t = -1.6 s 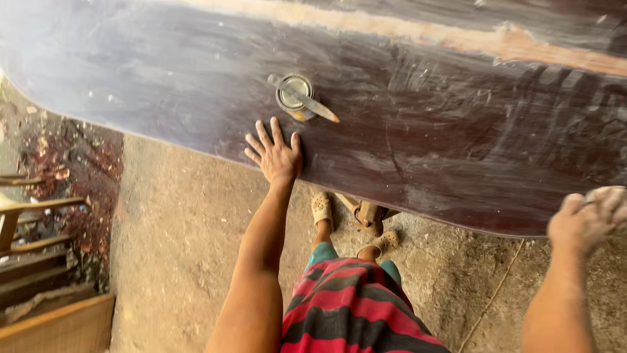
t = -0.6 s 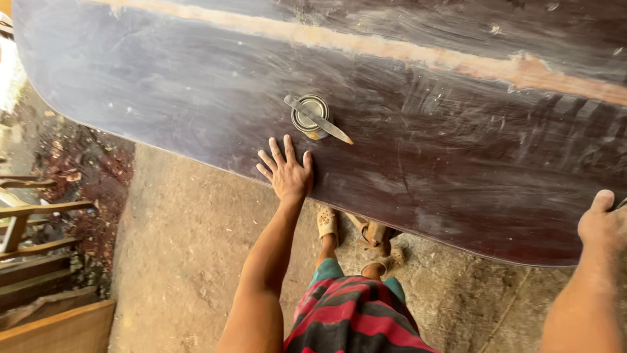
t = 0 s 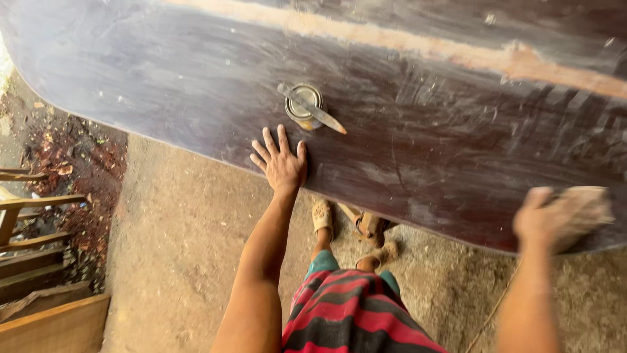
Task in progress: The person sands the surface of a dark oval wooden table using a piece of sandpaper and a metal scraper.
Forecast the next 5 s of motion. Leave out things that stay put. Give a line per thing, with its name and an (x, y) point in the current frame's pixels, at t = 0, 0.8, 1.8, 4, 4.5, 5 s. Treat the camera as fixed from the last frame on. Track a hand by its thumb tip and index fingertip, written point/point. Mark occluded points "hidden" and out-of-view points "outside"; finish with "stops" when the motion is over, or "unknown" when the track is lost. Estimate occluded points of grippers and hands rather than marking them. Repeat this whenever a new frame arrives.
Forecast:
folded beige sandpaper: (585, 211) (500, 204) (400, 178) (345, 189) (298, 188) (278, 176)
right hand: (543, 187)/(594, 191) (453, 208)/(477, 198) (375, 194)/(402, 170) (350, 190)/(349, 185) (304, 208)/(297, 188) (286, 199)/(270, 183)

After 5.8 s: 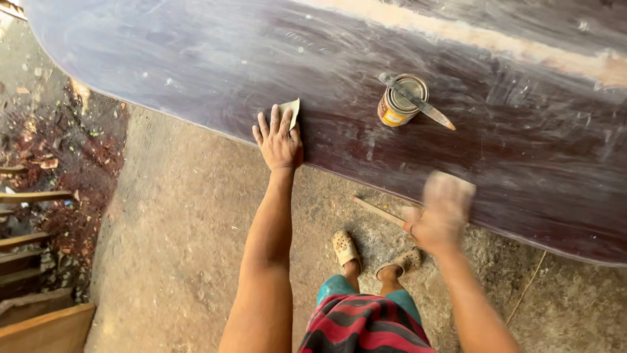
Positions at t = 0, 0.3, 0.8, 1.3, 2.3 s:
folded beige sandpaper: (453, 192) (585, 231) outside hidden hidden
square greenish-beige sandpaper: (288, 114) (288, 110) (308, 115) (327, 110) (326, 107)
left hand: (294, 126)/(290, 108) (295, 123)/(286, 103) (325, 122)/(302, 107) (349, 119)/(322, 104) (344, 114)/(313, 102)
right hand: (412, 208)/(436, 182) (522, 209)/(574, 208) (584, 234)/(621, 234) (609, 212)/outside (603, 220)/(610, 234)

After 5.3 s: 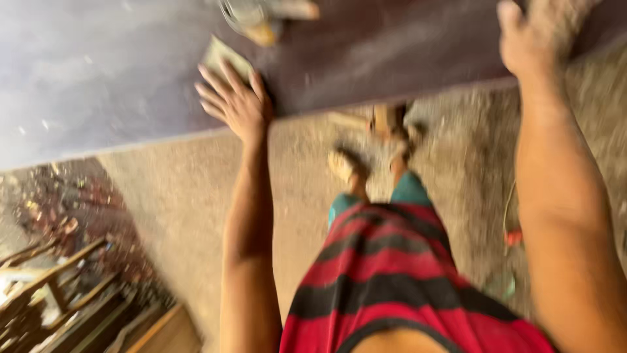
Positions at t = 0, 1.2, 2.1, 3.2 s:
square greenish-beige sandpaper: (227, 62) (229, 67) (230, 68) outside
left hand: (249, 69)/(214, 57) (259, 74)/(223, 66) (257, 69)/(222, 63) outside

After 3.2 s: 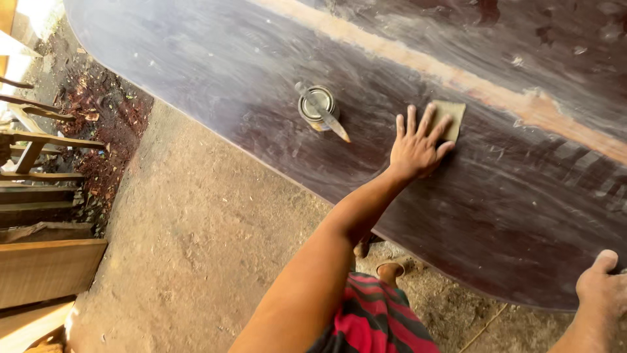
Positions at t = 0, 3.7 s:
square greenish-beige sandpaper: (446, 120) (462, 94)
left hand: (452, 151)/(451, 121) (464, 120)/(461, 90)
right hand: (605, 250)/outside outside

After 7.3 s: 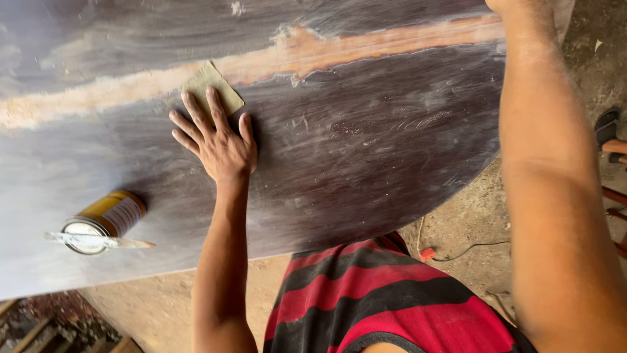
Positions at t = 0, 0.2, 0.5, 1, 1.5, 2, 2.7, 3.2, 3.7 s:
folded beige sandpaper: hidden hidden hidden hidden outside (431, 60) outside outside outside
square greenish-beige sandpaper: (213, 90) (212, 88) (208, 93) (201, 87) (203, 99) (362, 166) stops
left hand: (246, 115)/(207, 89) (244, 117)/(206, 92) (241, 119)/(202, 96) (237, 115)/(199, 91) (240, 117)/(200, 91) (294, 153)/(280, 114) (211, 68)/(163, 48) (205, 71)/(158, 52) (203, 68)/(158, 48)

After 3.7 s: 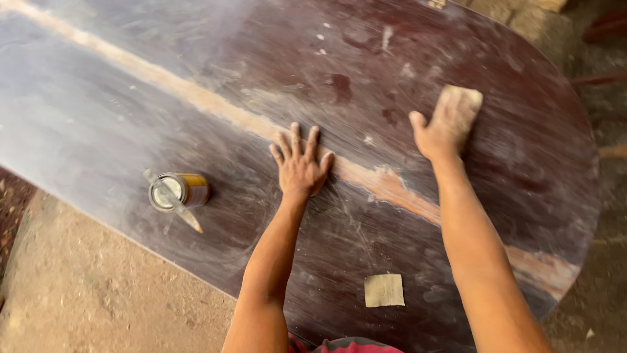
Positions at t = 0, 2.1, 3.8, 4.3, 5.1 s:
folded beige sandpaper: (459, 106) hidden (436, 214) (334, 165) (362, 189)
left hand: (332, 152)/(315, 125) (328, 151)/(308, 125) (231, 277)/(217, 251) (96, 205)/(74, 212) (102, 201)/(76, 201)

